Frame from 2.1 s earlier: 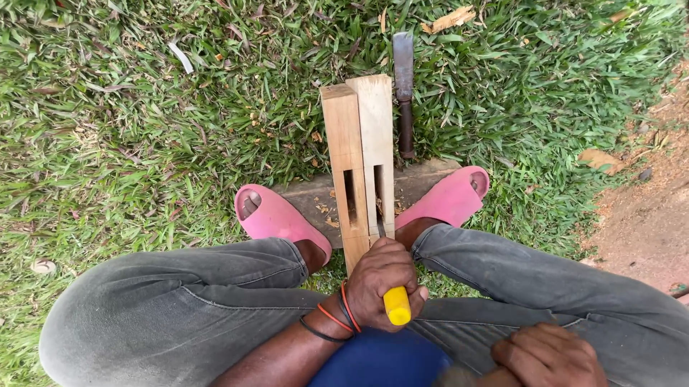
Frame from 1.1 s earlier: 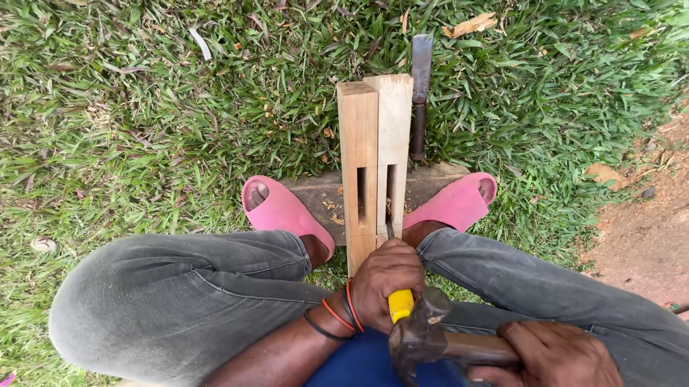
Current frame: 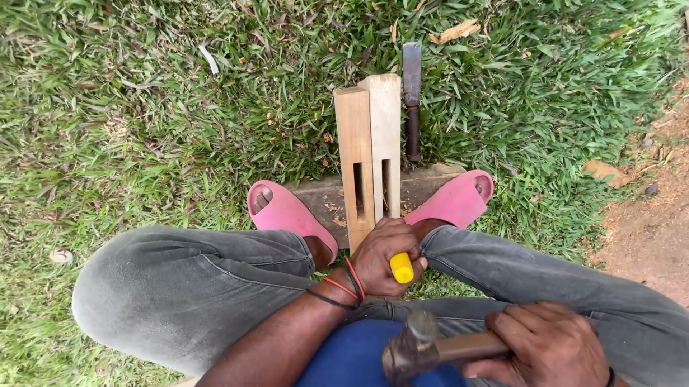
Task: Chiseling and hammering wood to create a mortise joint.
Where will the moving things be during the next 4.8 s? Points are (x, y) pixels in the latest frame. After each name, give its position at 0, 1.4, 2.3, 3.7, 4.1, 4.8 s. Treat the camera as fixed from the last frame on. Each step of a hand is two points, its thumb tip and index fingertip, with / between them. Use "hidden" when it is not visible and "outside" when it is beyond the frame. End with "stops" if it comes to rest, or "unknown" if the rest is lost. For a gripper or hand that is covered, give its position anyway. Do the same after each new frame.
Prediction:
yellow-handled chisel: (401, 264) (402, 244) hidden (381, 244) (380, 221) (388, 224)
claw hammer: (447, 349) (562, 293) (427, 272) (462, 346) (439, 288) (477, 318)
left hand: (424, 271)/(408, 263) (442, 256)/(416, 240) (420, 245)/(406, 229) (415, 256)/(391, 238) (404, 240)/(393, 220) (417, 229)/(397, 219)
right hand: (468, 360)/(495, 322) (543, 367)/(540, 326) (449, 323)/(478, 305) (455, 382)/(491, 354) (452, 347)/(479, 323) (474, 364)/(510, 334)

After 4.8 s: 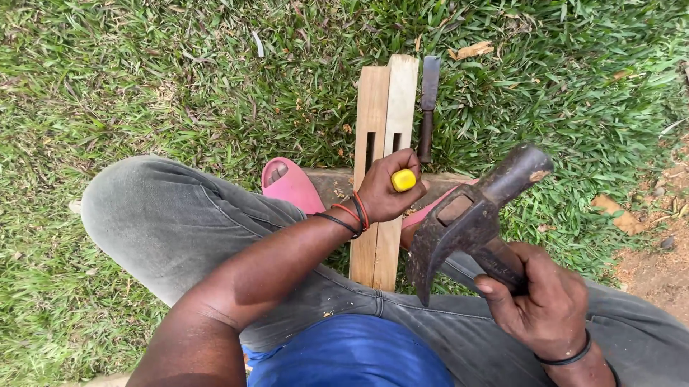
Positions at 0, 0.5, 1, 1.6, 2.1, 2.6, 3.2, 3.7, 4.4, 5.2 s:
yellow-handled chisel: (403, 181) (401, 165) (406, 182) (403, 183) (408, 187) (398, 186) (399, 191) (399, 195) (409, 160) (402, 190)
claw hammer: (479, 234) (473, 198) (436, 223) (451, 213) (484, 228) (443, 213) (430, 217) (439, 218) (484, 192) hidden
left hand: (427, 185)/(410, 177) (428, 177)/(413, 168) (433, 197)/(415, 184) (433, 199)/(415, 184) (433, 200)/(418, 183) (426, 202)/(413, 184) (422, 210)/(411, 187) (425, 215)/(414, 189) (432, 176)/(417, 161) (430, 191)/(410, 186)
right hand: (477, 274)/(507, 246) (477, 252)/(502, 236) (460, 273)/(486, 247) (464, 265)/(487, 243) (473, 263)/(495, 238) (454, 255)/(476, 234) (445, 264)/(469, 250) (447, 260)/(470, 247) (481, 247)/(501, 237) (515, 281)/(523, 266)

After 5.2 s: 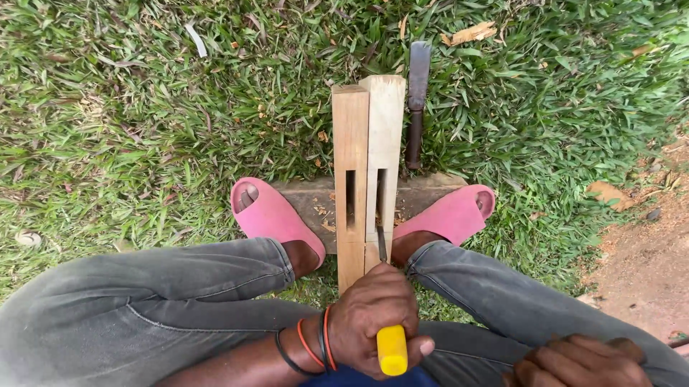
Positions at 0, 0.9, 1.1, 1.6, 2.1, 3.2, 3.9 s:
yellow-handled chisel: (391, 339) (385, 319) (382, 314) (391, 312) (411, 331) (390, 321) (396, 307)
claw hammer: hidden (662, 347) (467, 367) (598, 329) (485, 384) (658, 364) (464, 361)
left hand: (428, 343)/(401, 335) (418, 320)/(394, 315) (413, 318)/(390, 311) (420, 311)/(398, 306) (443, 331)/(427, 321) (423, 315)/(401, 313) (421, 318)/(406, 303)
right hand: (517, 377)/(529, 364) (534, 384)/(532, 356) (529, 383)/(516, 356) (510, 362)/(519, 353) (511, 383)/(504, 358) outside/(542, 377) (524, 381)/(511, 340)

